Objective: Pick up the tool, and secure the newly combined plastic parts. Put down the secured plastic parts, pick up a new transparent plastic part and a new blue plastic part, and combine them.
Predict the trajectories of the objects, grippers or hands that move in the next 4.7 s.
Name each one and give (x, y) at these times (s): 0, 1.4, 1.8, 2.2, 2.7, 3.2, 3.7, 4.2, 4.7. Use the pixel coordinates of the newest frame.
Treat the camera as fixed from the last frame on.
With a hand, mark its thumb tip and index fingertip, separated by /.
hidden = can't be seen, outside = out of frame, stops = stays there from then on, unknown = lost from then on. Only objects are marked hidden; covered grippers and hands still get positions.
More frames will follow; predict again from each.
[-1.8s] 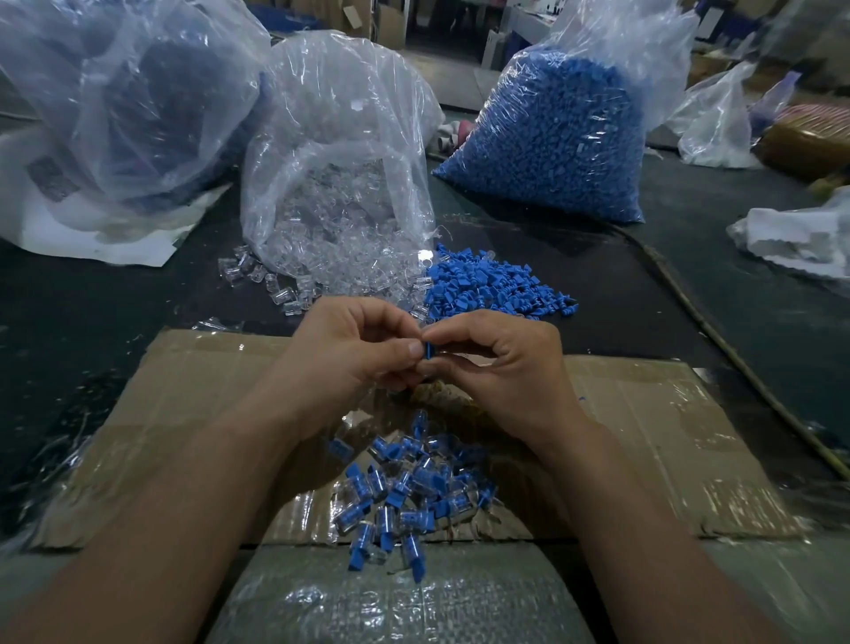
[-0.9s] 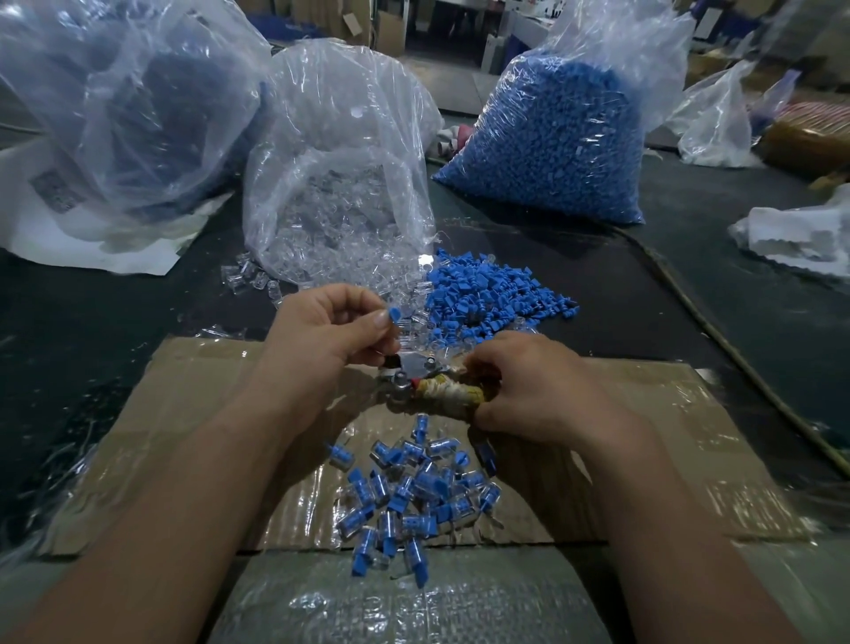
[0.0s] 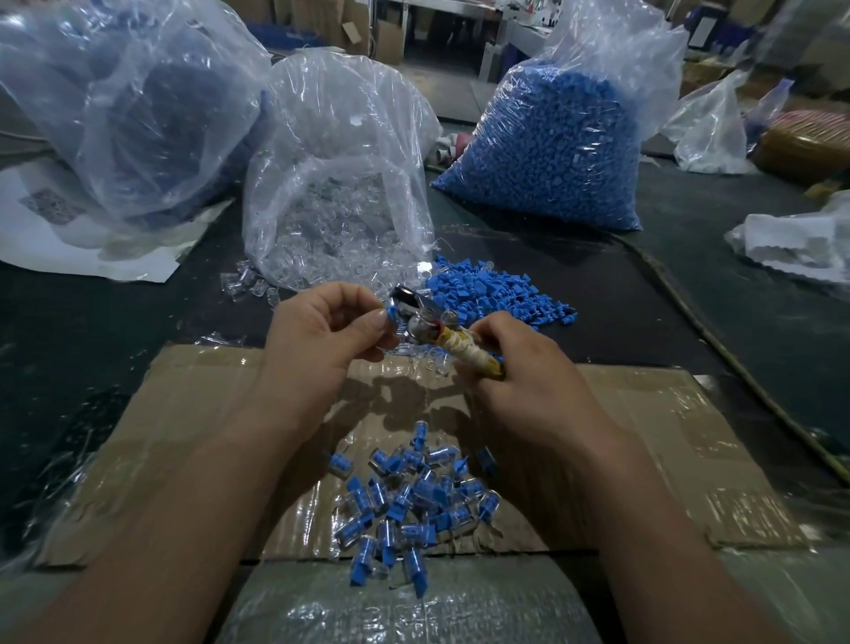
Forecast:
pliers with taped yellow handle: (452, 340) (452, 387) (447, 394) (441, 393) (454, 402) stops
joined blue and clear plastic piece: (392, 313) (422, 435) hidden hidden hidden hidden hidden hidden hidden
left hand: (385, 318)/(391, 313) (420, 431)/(426, 420) (386, 344)/(380, 348) (337, 332)/(322, 308) (336, 314)/(344, 317) (387, 337)/(396, 326) (393, 336)/(399, 333) stops
right hand: (452, 368)/(461, 345) (434, 425)/(444, 363) (435, 435)/(444, 359) (432, 399)/(446, 362) (452, 359)/(463, 341) (498, 327)/(493, 321) (477, 342)/(474, 345) (482, 331)/(479, 329) (486, 329)/(466, 326)

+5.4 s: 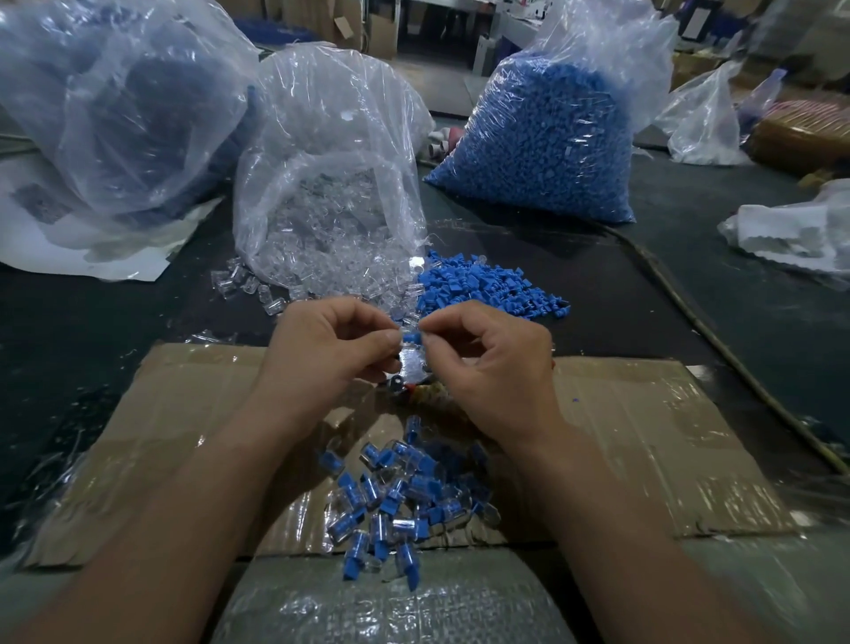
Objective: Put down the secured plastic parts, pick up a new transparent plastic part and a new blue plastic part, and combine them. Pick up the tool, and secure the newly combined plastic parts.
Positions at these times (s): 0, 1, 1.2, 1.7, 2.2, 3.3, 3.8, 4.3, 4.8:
pliers with taped yellow handle: (414, 377) (414, 377) (414, 377) (414, 377) (414, 377) (443, 388) (449, 373) (451, 336) (448, 340)
small transparent plastic part: (402, 337) (409, 339) (407, 335) (407, 342) (408, 345) (392, 330) (386, 325) (383, 311) (389, 313)
small blue plastic part: (413, 337) (413, 335) (411, 331) (415, 340) (416, 344) (390, 324) (384, 319) (377, 307) (382, 310)
left hand: (399, 336)/(400, 333) (409, 346)/(414, 340) (409, 345)/(408, 337) (407, 353)/(414, 345) (406, 358)/(413, 348) (383, 336)/(384, 328) (375, 329)/(374, 318) (369, 314)/(373, 311) (379, 317)/(381, 311)
right hand: (423, 330)/(416, 321) (412, 335)/(410, 328) (408, 337)/(403, 307) (405, 353)/(405, 306) (412, 350)/(408, 315) (457, 411)/(451, 359) (471, 374)/(469, 364) (440, 351)/(463, 331) (434, 360)/(451, 343)

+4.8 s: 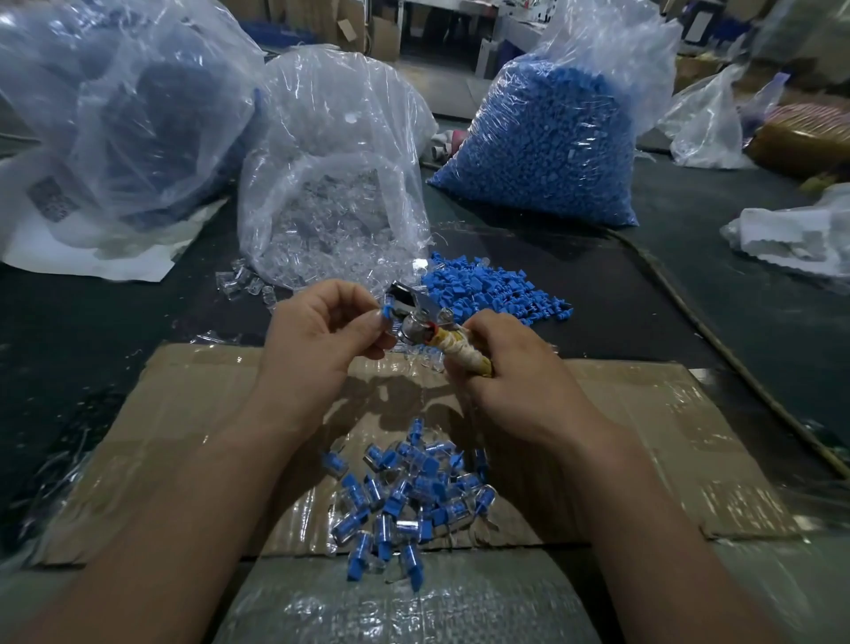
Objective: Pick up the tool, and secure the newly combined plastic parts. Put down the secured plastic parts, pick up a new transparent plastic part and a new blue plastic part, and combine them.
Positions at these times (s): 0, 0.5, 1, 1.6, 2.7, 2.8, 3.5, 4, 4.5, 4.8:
pliers with taped yellow handle: (452, 341) (449, 343) (453, 341) (453, 382) (453, 397) (453, 399) (418, 391) stops
small transparent plastic part: (393, 315) (391, 315) (395, 313) (423, 412) hidden hidden hidden hidden hidden hidden
small blue plastic part: (386, 312) (384, 312) (388, 311) (430, 416) hidden hidden hidden hidden hidden hidden
small transparent plastic part: hidden hidden hidden hidden hidden hidden (359, 323) (377, 321) (377, 335) (388, 343)
left hand: (383, 318)/(386, 313) (379, 316)/(387, 313) (382, 317)/(387, 314) (422, 414)/(431, 405) (304, 324)/(303, 303) (310, 322)/(309, 308) (353, 316)/(351, 321) (370, 324)/(376, 308) (368, 339)/(371, 330) (380, 344)/(381, 337)
right hand: (438, 362)/(454, 345) (440, 362)/(452, 356) (446, 362)/(446, 341) (451, 394)/(444, 361) (443, 431)/(437, 349) (444, 431)/(438, 349) (500, 334)/(504, 331) (481, 331)/(479, 314) (472, 319)/(475, 319) (407, 329)/(417, 336)

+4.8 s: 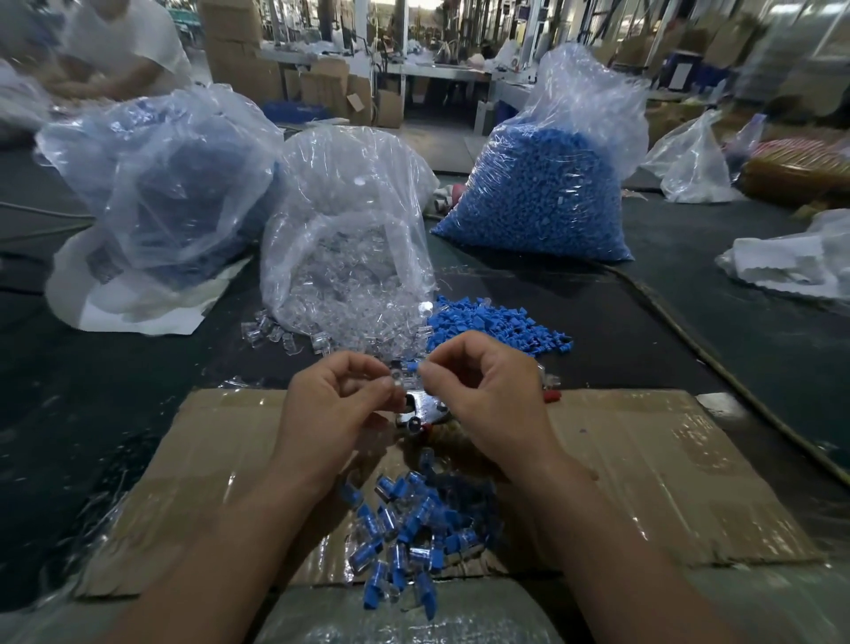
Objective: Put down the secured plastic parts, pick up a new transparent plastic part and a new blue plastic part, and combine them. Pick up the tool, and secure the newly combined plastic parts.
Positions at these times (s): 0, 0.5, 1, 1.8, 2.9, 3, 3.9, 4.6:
pliers with taped yellow handle: (428, 417) (428, 417) (428, 417) (428, 417) (457, 429) (458, 429) (462, 367) (446, 383)
small transparent plastic part: (397, 380) (405, 381) (405, 388) (412, 391) (388, 360) (403, 368) (391, 362) (390, 363)
small blue plastic part: (412, 367) (409, 375) (410, 382) (418, 389) (384, 355) (401, 363) (386, 359) (383, 362)
left hand: (390, 380)/(391, 374) (406, 383)/(404, 375) (408, 388)/(403, 385) (412, 402)/(418, 392) (381, 366)/(381, 361) (395, 376)/(395, 371) (382, 367)/(382, 361) (383, 369)/(384, 366)
right hand: (414, 366)/(422, 371) (403, 372)/(410, 378) (396, 393)/(412, 393) (418, 395)/(408, 364) (468, 461)/(463, 385) (475, 466)/(464, 385) (473, 390)/(479, 368) (457, 403)/(453, 389)

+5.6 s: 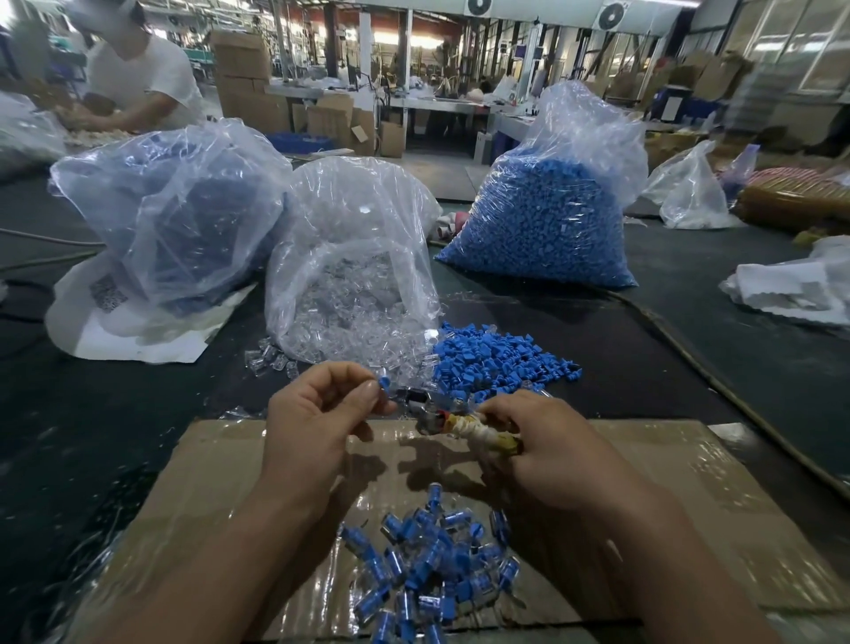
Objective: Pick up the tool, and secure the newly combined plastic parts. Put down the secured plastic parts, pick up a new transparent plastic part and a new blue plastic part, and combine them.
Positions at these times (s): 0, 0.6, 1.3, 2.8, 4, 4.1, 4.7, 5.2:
pliers with taped yellow handle: (464, 425) (469, 457) (463, 457) (440, 454) stops
small transparent plastic part: hidden hidden hidden (404, 407) (421, 417) (427, 420) (429, 423) (418, 423)
left hand: (375, 390)/(382, 385) (421, 439)/(420, 452) (350, 396)/(359, 380) (401, 412)/(407, 398) (426, 425)/(424, 414) (430, 428)/(429, 415) (435, 439)/(435, 413) (420, 436)/(420, 422)
right hand: (478, 441)/(461, 415) (468, 499)/(463, 420) (463, 455)/(471, 417) (500, 380)/(486, 368) (414, 431)/(405, 402) (415, 434)/(403, 402) (427, 423)/(420, 412) (415, 442)/(406, 408)

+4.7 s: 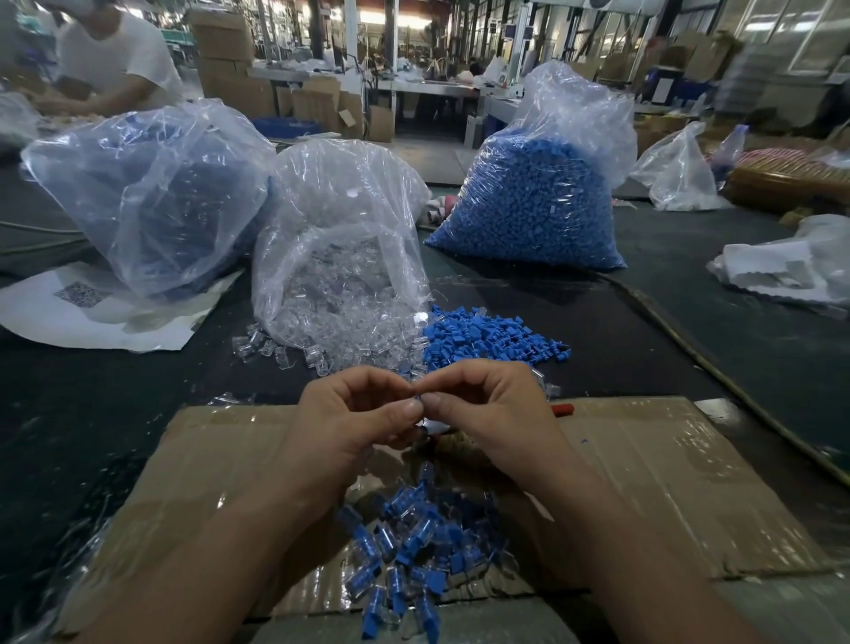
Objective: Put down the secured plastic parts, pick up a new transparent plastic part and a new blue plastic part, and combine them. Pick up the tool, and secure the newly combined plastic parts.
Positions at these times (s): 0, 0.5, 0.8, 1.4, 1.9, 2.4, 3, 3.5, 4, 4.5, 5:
pliers with taped yellow handle: (433, 429) (433, 429) (433, 429) (433, 429) (433, 429) (460, 441) (460, 388) (444, 396) (443, 401) (443, 398) (464, 432)
small transparent plastic part: (416, 401) (406, 402) (411, 400) (412, 401) (410, 410) (400, 399) (388, 384) (385, 376) (385, 380) (384, 379) (427, 427)
small blue plastic part: (420, 397) (414, 401) (419, 397) (420, 400) (414, 406) (398, 392) (383, 380) (378, 374) (379, 378) (377, 376) (434, 431)
left hand: (422, 417)/(422, 392) (407, 415)/(408, 401) (410, 419)/(420, 403) (411, 421)/(421, 402) (408, 413)/(412, 406) (389, 402)/(396, 396) (377, 388)/(382, 382) (374, 382)/(378, 376) (379, 382)/(383, 377) (374, 380)/(378, 377) (425, 437)/(429, 430)
right hand: (415, 402)/(407, 391) (403, 421)/(392, 387) (409, 412)/(402, 379) (423, 405)/(412, 373) (412, 417)/(409, 374) (482, 484)/(468, 401) (485, 406)/(478, 382) (445, 417)/(453, 390) (447, 419)/(452, 409) (450, 416)/(441, 395) (457, 461)/(455, 412)

